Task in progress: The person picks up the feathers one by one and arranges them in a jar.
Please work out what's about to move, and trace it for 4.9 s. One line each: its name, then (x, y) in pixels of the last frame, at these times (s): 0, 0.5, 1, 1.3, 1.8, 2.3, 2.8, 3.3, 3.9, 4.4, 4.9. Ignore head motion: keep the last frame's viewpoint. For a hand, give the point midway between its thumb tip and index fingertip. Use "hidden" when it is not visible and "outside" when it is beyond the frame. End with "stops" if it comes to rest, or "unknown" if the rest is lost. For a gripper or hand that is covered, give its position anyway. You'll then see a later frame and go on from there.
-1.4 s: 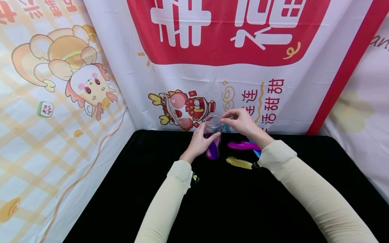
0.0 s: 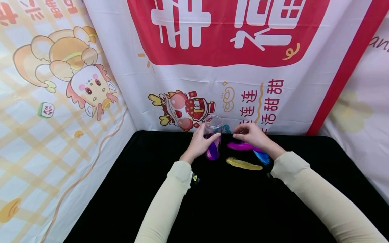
yellow feather: (244, 164) (244, 164) (244, 164) (244, 164) (244, 164) (243, 166) (244, 168) (243, 166) (243, 163) (239, 156) (238, 151)
right hand: (230, 135) (233, 140) (233, 147) (233, 152) (232, 157) (231, 161) (231, 162) (233, 160) (234, 154) (236, 147) (237, 141)

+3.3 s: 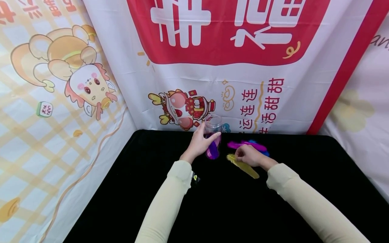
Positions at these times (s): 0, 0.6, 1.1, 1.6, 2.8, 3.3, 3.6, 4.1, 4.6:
yellow feather: (244, 166) (243, 162) (239, 155) (238, 150) (235, 131) (233, 124) (232, 118) (229, 111) (226, 105)
right hand: (233, 160) (234, 153) (237, 147) (237, 141) (234, 122) (233, 115) (234, 109) (231, 103) (228, 97)

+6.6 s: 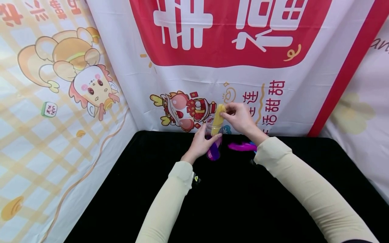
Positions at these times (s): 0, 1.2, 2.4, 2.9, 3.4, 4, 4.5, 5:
yellow feather: (218, 122) (215, 128) (213, 145) stops
right hand: (217, 113) (213, 119) (217, 118) (222, 119) (225, 120) (228, 124) (230, 131) (232, 138)

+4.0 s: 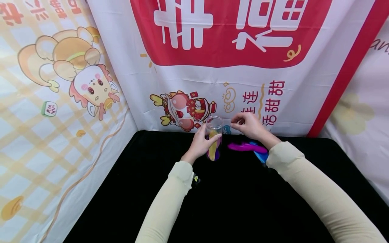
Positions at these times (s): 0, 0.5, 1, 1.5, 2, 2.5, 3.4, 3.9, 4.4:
right hand: (228, 124) (230, 131) (232, 138) (234, 144) (234, 147) (234, 150) (237, 148) (237, 145) (237, 141)

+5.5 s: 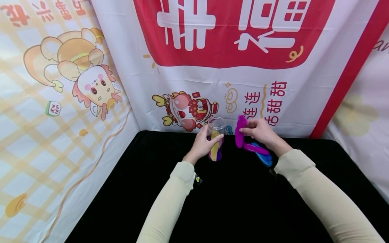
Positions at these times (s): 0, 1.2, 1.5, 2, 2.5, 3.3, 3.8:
magenta feather: (240, 132) (235, 119) (233, 116) (228, 110) (224, 111) (220, 120) (220, 120)
right hand: (237, 130) (231, 117) (230, 114) (226, 107) (221, 107) (217, 118) (217, 119)

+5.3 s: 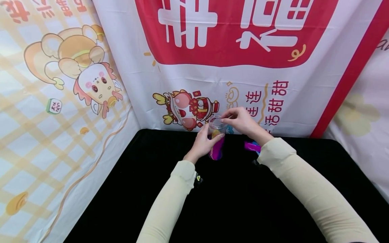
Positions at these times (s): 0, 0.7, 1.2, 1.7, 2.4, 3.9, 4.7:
right hand: (218, 120) (224, 120) (231, 125) (237, 129) (244, 133) (257, 147) (256, 150)

